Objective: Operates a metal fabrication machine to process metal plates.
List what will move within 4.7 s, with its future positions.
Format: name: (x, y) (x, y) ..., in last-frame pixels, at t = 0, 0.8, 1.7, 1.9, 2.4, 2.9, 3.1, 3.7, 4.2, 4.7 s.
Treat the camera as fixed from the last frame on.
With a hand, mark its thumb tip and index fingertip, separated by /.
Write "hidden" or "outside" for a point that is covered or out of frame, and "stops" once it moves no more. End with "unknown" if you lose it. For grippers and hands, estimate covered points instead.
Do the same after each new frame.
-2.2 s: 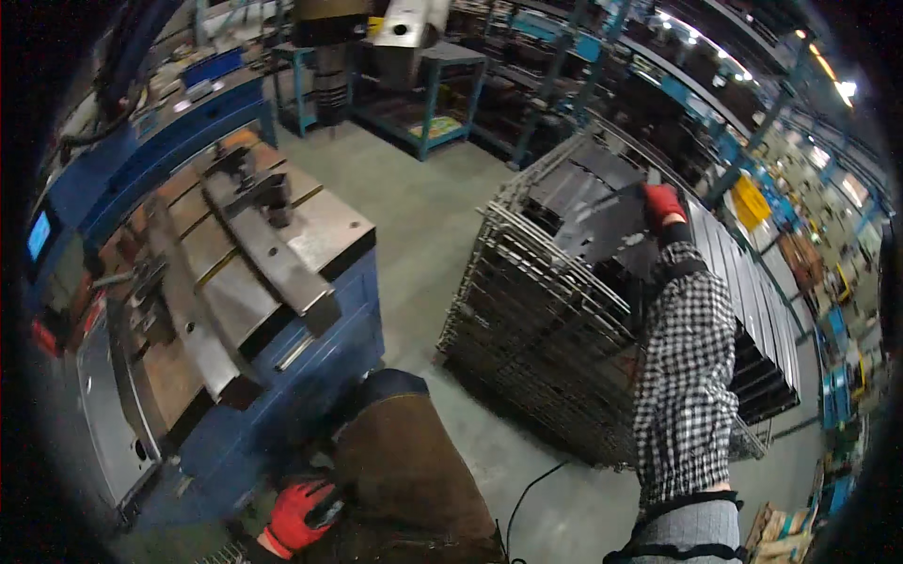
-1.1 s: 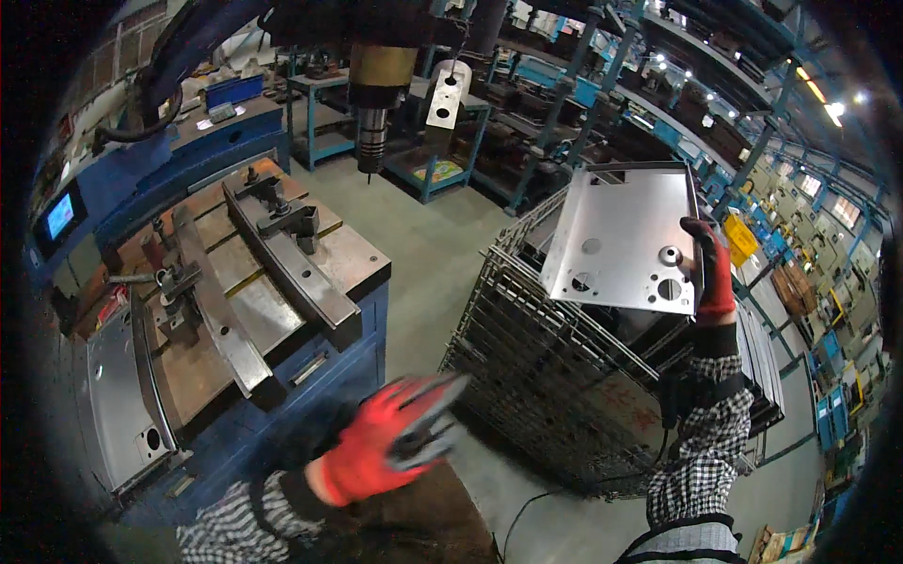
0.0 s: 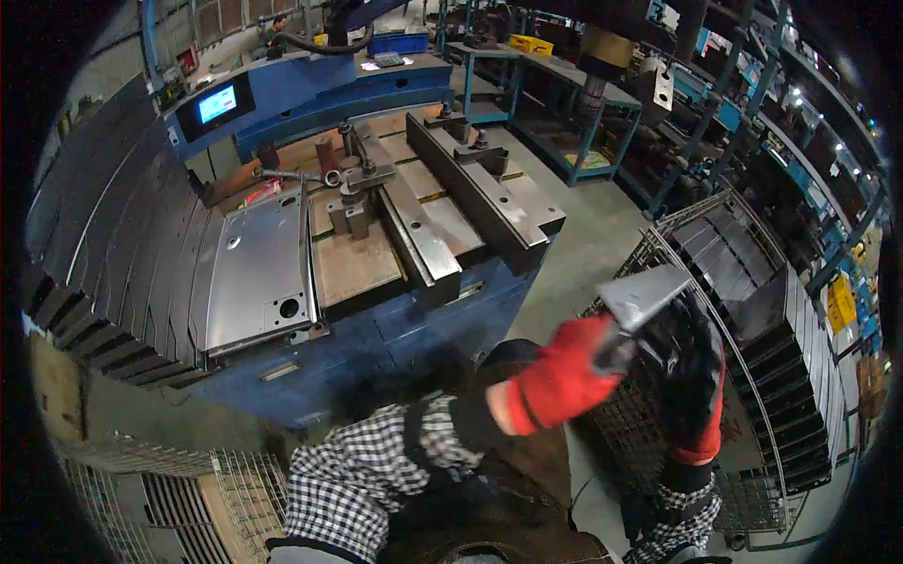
flanged steel plate with holes: (652, 317) (470, 301) (482, 280) (475, 282) (496, 260) (501, 268) (490, 268) (464, 274) stops
tapping machine arm head with brass collar: (605, 51) (605, 51) (605, 51) (605, 51) (605, 51) (620, 58) (613, 59) (581, 78) (559, 82) (548, 122)
left hand: (615, 378)/(623, 323) (395, 340)/(373, 307) (481, 283)/(472, 211) (476, 282)/(481, 225) (488, 273)/(485, 222) (490, 281)/(493, 228) (485, 280)/(483, 226) stops
right hand: (713, 355)/(692, 304) (543, 290)/(554, 265) (525, 299)/(538, 267) (520, 297)/(534, 264) (644, 196)/(641, 177) (701, 14)/(687, 1) (684, 18)/(671, 3) (710, 38)/(684, 11) (669, 33)/(650, 7) (658, 70)/(637, 42)

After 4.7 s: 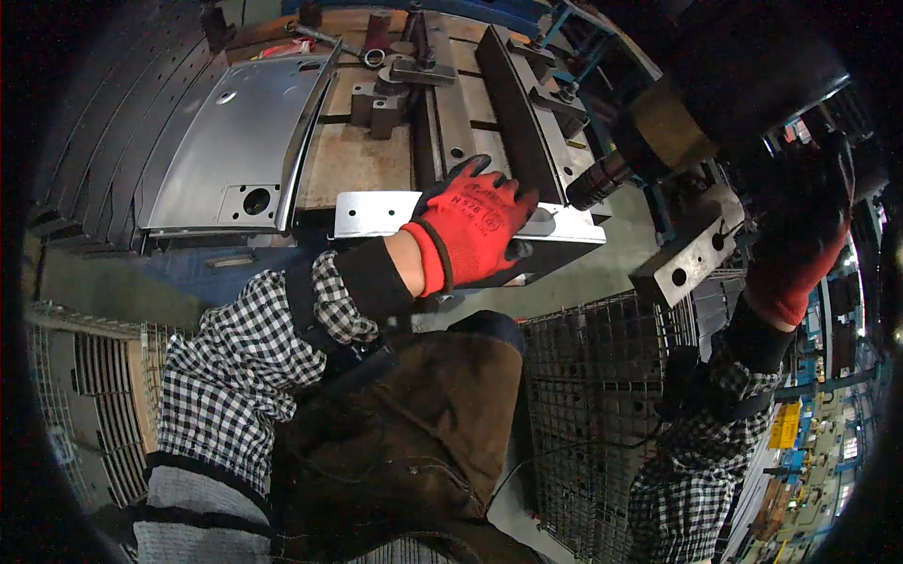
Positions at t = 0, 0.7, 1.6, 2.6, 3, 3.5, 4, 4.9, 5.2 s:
tapping machine arm head with brass collar: (670, 127) (663, 122) (655, 128) (650, 125) (640, 121) (635, 126) (634, 130) (657, 140) (657, 140)
left hand: (508, 253)/(529, 192) (506, 253)/(530, 191) (517, 255)/(526, 192) (514, 255)/(523, 191) (521, 262)/(520, 194) (521, 267)/(519, 197) (523, 269)/(518, 197) (520, 266)/(530, 196) (507, 262)/(528, 208)
right hand: (829, 181)/(820, 133) (828, 182)/(814, 130) (820, 184)/(816, 135) (807, 192)/(812, 144) (805, 188)/(812, 144) (802, 192)/(813, 151) (799, 213)/(811, 174) (584, 245)/(589, 221) (578, 243)/(585, 219)

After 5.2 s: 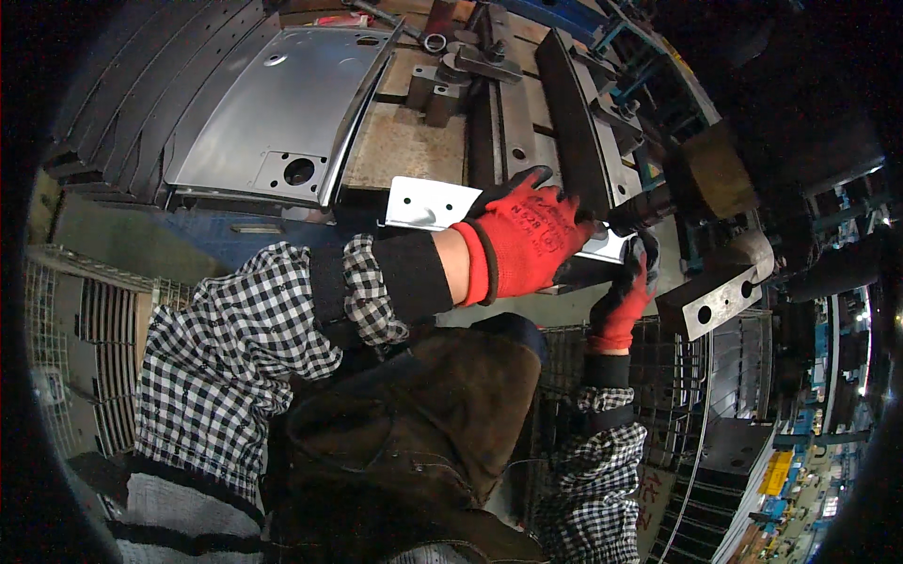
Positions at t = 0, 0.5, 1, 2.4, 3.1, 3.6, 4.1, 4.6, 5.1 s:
flanged steel plate with holes: (515, 240) (517, 237) (520, 237) (525, 237) (526, 237) (509, 240) (480, 236) (476, 223) (465, 216)
tapping machine arm head with brass collar: (717, 172) (717, 172) (717, 172) (719, 162) (744, 141) (763, 80) outside (529, 12) (517, 25)
left hand: (554, 275)/(583, 220) (540, 279)/(582, 222) (545, 273)/(587, 222) (548, 266)/(581, 221) (549, 267)/(580, 222) (562, 276)/(588, 222) (538, 268)/(582, 217) (530, 250)/(567, 210) (527, 246)/(569, 204)
right hand: (623, 266)/(632, 241) (622, 270)/(635, 243) (624, 269)/(638, 243) (864, 268)/(864, 214) unknown

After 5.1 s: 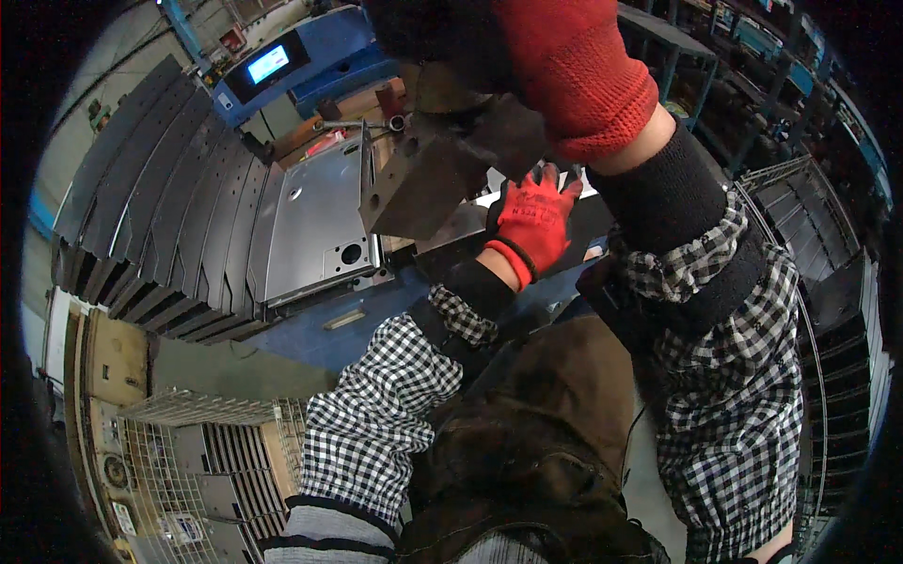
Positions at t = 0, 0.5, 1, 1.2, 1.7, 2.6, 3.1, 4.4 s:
flanged steel plate with holes: (501, 237) (499, 238) (495, 242) (501, 242) (493, 246) (482, 245) (495, 240) (534, 240)
tapping machine arm head with brass collar: (449, 82) (446, 93) (448, 103) (455, 103) (453, 106) (440, 118) (456, 106) (456, 106)
left hand: (561, 235)/(575, 184) (562, 236)/(576, 187) (563, 234)/(571, 191) (569, 233)/(573, 196) (563, 237)/(556, 212) (564, 233)/(567, 203) (569, 235)/(570, 190) (557, 226)/(553, 189)
right hand: outside outside outside outside (349, 7)/outside (313, 32)/outside (583, 113)/(578, 69) (531, 144)/(536, 137)

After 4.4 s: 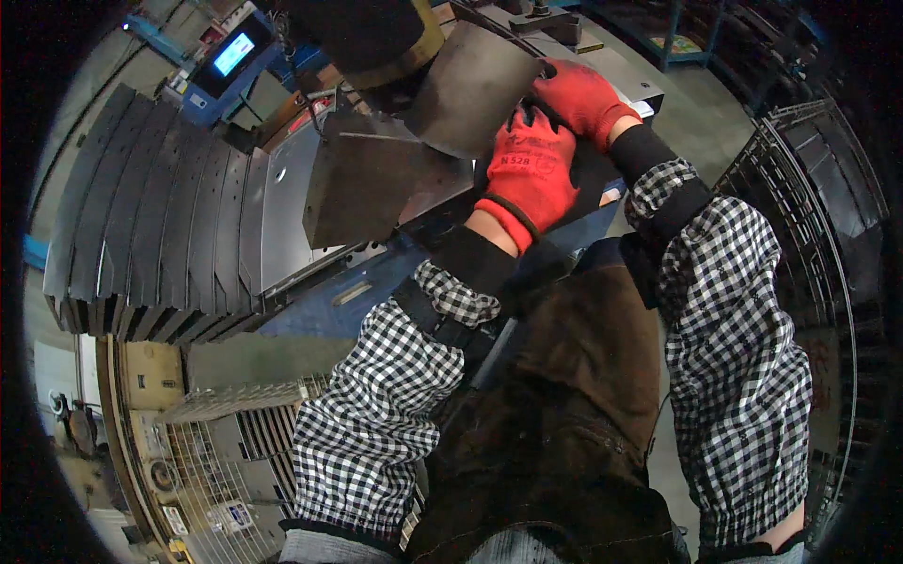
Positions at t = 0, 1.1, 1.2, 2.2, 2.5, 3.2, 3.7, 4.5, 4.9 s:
flanged steel plate with holes: (543, 190) (551, 185) (551, 185) (555, 173) (528, 183) (483, 192) (514, 176) (617, 176) (532, 217)
tapping machine arm head with brass collar: (384, 49) (384, 49) (384, 49) (384, 49) (372, 10) (353, 51) outside outside outside
left hand: (568, 171)/(557, 129) (570, 167)/(561, 125) (573, 163)/(564, 122) (577, 171)/(571, 121) (568, 174)/(571, 111) (562, 183)/(563, 128) (567, 169)/(559, 117) (580, 223)/(569, 134) (484, 287)/(456, 228)
right hand: (523, 81)/(529, 73) (514, 78)/(533, 72) (514, 78)/(534, 72) (533, 50)/(529, 35) unknown

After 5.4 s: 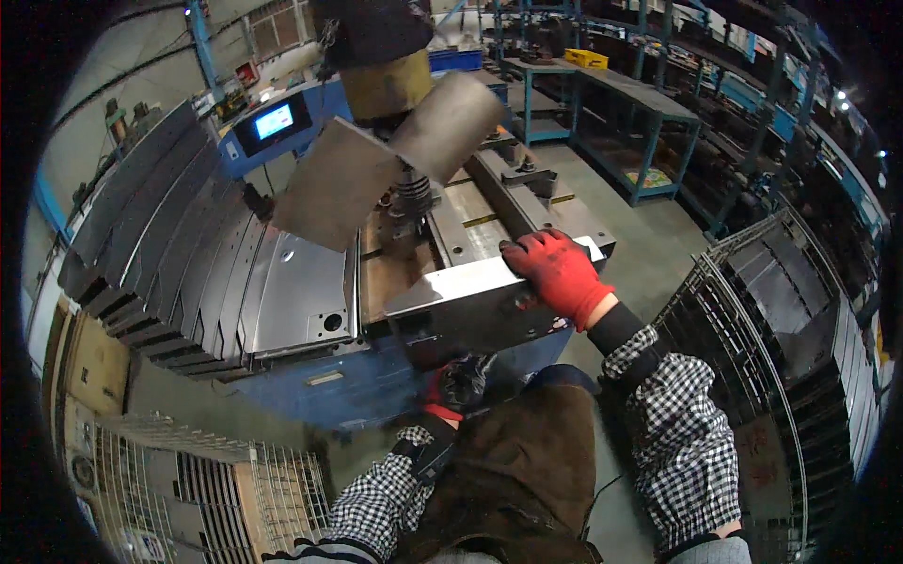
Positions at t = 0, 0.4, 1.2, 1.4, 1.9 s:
flanged steel plate with holes: (487, 303) (483, 314) (506, 315) stops
tapping machine arm head with brass collar: (387, 85) (387, 85) (387, 85) (387, 85) (401, 97)
left hand: (483, 369)/(488, 361) (551, 364)/(544, 312) (524, 310)/(523, 257) (526, 309)/(519, 258) (534, 307)/(524, 257)
right hand: (527, 303)/(506, 251) (516, 303)/(504, 256) (623, 106)/(622, 82) (628, 22)/outside (408, 39)/outside

